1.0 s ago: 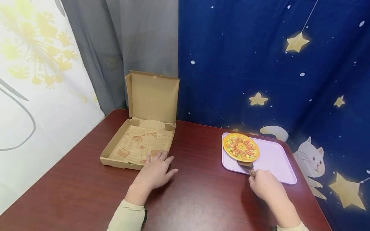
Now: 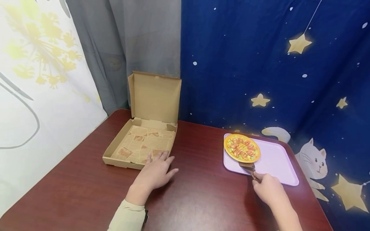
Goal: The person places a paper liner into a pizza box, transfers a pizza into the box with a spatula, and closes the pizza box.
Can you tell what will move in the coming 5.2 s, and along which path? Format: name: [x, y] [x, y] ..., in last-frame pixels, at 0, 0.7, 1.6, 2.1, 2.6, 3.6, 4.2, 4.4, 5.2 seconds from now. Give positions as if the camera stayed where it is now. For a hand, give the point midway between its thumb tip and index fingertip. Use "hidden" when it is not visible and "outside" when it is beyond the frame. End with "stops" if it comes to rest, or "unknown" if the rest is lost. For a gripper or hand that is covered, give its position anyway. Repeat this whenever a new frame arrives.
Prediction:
round yellow toy pizza: [242, 148] [243, 152] [243, 154] [242, 153] [241, 151] [238, 145] [232, 143] [233, 143] [216, 138]
metal spatula with wooden handle: [247, 168] [248, 171] [249, 173] [248, 172] [247, 171] [245, 165] [241, 164] [242, 164] [229, 161]
right hand: [251, 178] [254, 183] [255, 186] [254, 183] [254, 182] [254, 178] [251, 178] [251, 180] [242, 178]

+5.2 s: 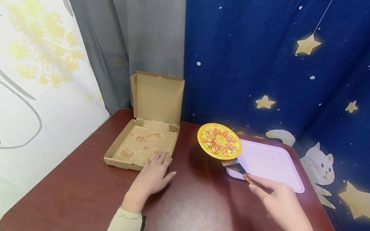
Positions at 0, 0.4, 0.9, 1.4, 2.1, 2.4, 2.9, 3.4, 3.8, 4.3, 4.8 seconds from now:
round yellow toy pizza: [220, 141] [216, 144] [212, 143] [210, 142] [206, 143] [206, 143] [201, 143] [196, 142] [191, 138] [181, 134] [172, 134]
metal spatula with wooden handle: [232, 165] [230, 166] [226, 166] [225, 165] [221, 164] [221, 164] [216, 164] [211, 162] [206, 158] [198, 153] [189, 150]
left hand: [170, 166] [171, 167] [170, 168] [170, 168] [168, 167] [168, 165] [167, 166] [164, 168] [163, 169] [159, 173] [160, 175]
right hand: [246, 183] [242, 183] [238, 183] [237, 180] [233, 179] [232, 180] [226, 178] [221, 175] [216, 169] [207, 164] [198, 162]

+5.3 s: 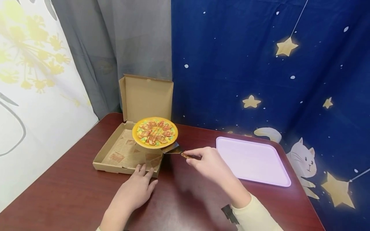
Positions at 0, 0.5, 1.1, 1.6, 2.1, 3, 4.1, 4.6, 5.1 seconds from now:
round yellow toy pizza: [155, 133] [150, 134] [145, 136] [143, 137] [141, 137] [139, 142] [139, 147] stops
metal spatula with wooden handle: [172, 148] [166, 148] [162, 149] [159, 149] [157, 149] [154, 153] [153, 156] [151, 155] [150, 154]
right hand: [182, 158] [175, 155] [169, 155] [167, 155] [164, 154] [160, 155] [159, 160] [156, 159] [155, 157]

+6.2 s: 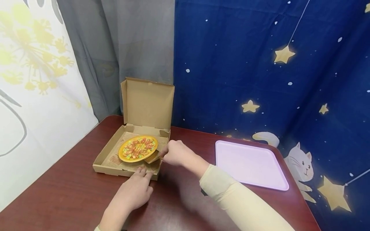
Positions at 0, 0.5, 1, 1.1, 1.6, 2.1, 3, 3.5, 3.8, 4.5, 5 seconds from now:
metal spatula with wooden handle: [152, 157] [153, 158] [155, 159] [155, 159] [158, 160] [159, 161] [162, 162] [163, 162] [164, 162] [167, 162] [168, 161]
right hand: [159, 159] [161, 161] [164, 161] [165, 161] [169, 163] [172, 164] [175, 165] [177, 166] [179, 167] [182, 169] [185, 171]

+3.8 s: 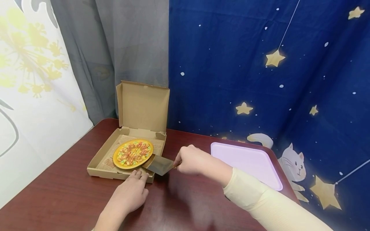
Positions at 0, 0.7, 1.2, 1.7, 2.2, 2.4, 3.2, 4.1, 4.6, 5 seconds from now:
metal spatula with wooden handle: [159, 165] [162, 165] [164, 164] [169, 161] [173, 158] [174, 157] [190, 150] [190, 159] [193, 161] [196, 160]
right hand: [174, 169] [178, 171] [181, 173] [188, 174] [188, 175] [190, 176] [204, 176] [204, 186] [207, 187] [210, 187]

